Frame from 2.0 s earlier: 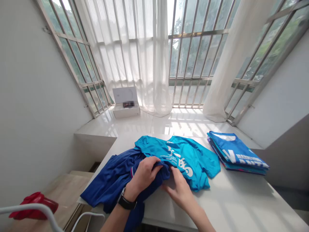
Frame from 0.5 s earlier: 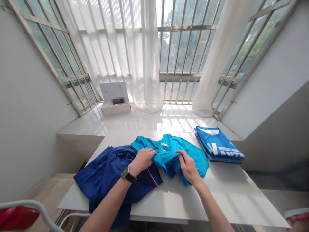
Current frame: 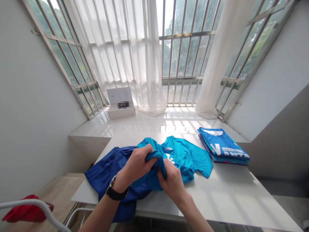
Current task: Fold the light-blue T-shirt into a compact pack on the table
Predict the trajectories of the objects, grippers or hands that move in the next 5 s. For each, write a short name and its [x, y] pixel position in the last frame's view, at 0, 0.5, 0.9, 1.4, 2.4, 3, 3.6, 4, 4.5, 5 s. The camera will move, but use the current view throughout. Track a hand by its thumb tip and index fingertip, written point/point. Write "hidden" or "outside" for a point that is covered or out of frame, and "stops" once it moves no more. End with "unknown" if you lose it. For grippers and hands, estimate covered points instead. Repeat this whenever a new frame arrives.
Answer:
light-blue T-shirt with white print: [175, 160] [158, 176] [157, 184] [161, 154] [160, 179] [166, 176] [167, 176] [166, 168] [166, 167] [164, 163]
left hand: [153, 155]/[150, 159] [130, 174]/[127, 177] [124, 215]/[124, 205] [122, 135]/[123, 134] [120, 179]/[119, 184] [144, 168]/[143, 169] [118, 151]/[117, 153] [119, 152]/[116, 154] [157, 160]/[157, 159] [170, 146]/[167, 139]
right hand: [161, 168]/[157, 163] [197, 176]/[186, 162] [222, 191]/[207, 177] [200, 136]/[195, 134] [200, 201]/[196, 204] [166, 201]/[160, 194] outside/[221, 223] [228, 197]/[219, 194] [185, 196]/[183, 203] [207, 194]/[202, 199]

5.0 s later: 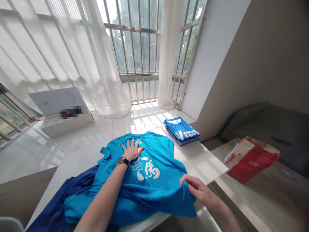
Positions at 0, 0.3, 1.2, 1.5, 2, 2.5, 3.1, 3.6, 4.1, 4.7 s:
light-blue T-shirt with white print: [140, 175] [139, 174] [142, 179] [141, 187] [139, 185] [139, 180] [140, 178] [143, 177] [141, 176] [141, 179]
left hand: [143, 147]/[139, 140] [140, 144]/[135, 138] outside/[114, 224] unknown
right hand: [184, 183]/[180, 188] [198, 207]/[198, 214] [167, 156]/[171, 156] [166, 157]/[165, 156] [171, 155]/[173, 148] [162, 155]/[159, 154] [161, 138]/[162, 139] [162, 132]/[163, 131] [157, 151]/[157, 146] [155, 154]/[154, 150]

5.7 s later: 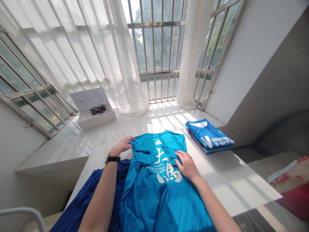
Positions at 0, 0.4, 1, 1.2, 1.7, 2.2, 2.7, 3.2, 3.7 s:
light-blue T-shirt with white print: [160, 180] [160, 177] [157, 173] [160, 174] [161, 177] [164, 186] [168, 200] [167, 206] [166, 209]
left hand: [133, 146]/[136, 141] [138, 142]/[138, 145] [139, 141]/[138, 142] [136, 142]/[136, 141] [136, 138]/[136, 134] outside/[122, 227] outside outside outside
right hand: [176, 160]/[175, 155] [148, 146]/[148, 143] [146, 143]/[149, 142] [147, 140]/[149, 138] [148, 142]/[148, 136] [131, 158]/[130, 156] [130, 170]/[135, 170] [137, 171]/[137, 167] [149, 175]/[150, 162]

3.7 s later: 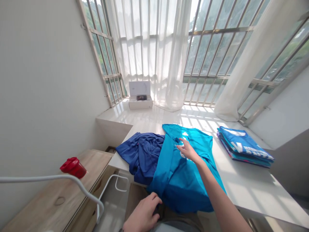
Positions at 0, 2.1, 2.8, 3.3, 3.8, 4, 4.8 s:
light-blue T-shirt with white print: [184, 168] [180, 166] [179, 169] [179, 168] [181, 167] [180, 165] [181, 159]
left hand: [155, 215]/[164, 206] [197, 134]/[198, 131] [203, 148]/[206, 153] [193, 149]/[200, 153] [170, 135]/[175, 132] [180, 131]/[180, 131] [180, 129]/[178, 132]
right hand: [177, 145]/[178, 140] [220, 205]/[216, 202] [213, 228]/[205, 209] unknown

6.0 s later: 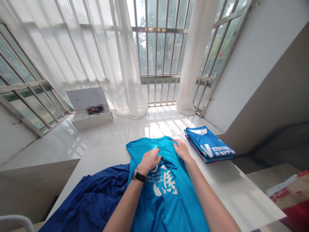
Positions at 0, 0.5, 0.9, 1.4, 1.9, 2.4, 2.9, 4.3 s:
light-blue T-shirt with white print: [162, 186] [160, 185] [162, 185] [161, 192] [161, 192] [161, 200] outside outside
left hand: [160, 156]/[160, 153] [166, 158]/[164, 152] [161, 160]/[163, 158] [172, 171]/[171, 159] outside outside outside unknown
right hand: [174, 143]/[171, 141] [175, 140]/[174, 141] [185, 174]/[182, 173] unknown

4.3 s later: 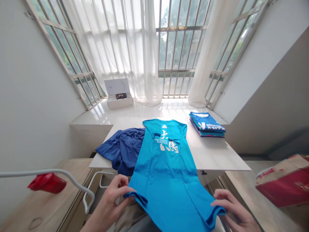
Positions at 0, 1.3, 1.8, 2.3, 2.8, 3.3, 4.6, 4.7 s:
light-blue T-shirt with white print: [167, 169] [166, 154] [167, 153] [173, 157] [171, 158] [173, 157] stops
left hand: [133, 195]/[136, 196] [141, 156]/[142, 150] [143, 164]/[149, 159] [151, 167]/[157, 166] [151, 124]/[153, 124] [154, 124]/[152, 126] [155, 123]/[155, 124] [156, 123]/[156, 124]
right hand: [218, 202]/[213, 201] [194, 163]/[196, 168] [195, 165]/[196, 173] unknown

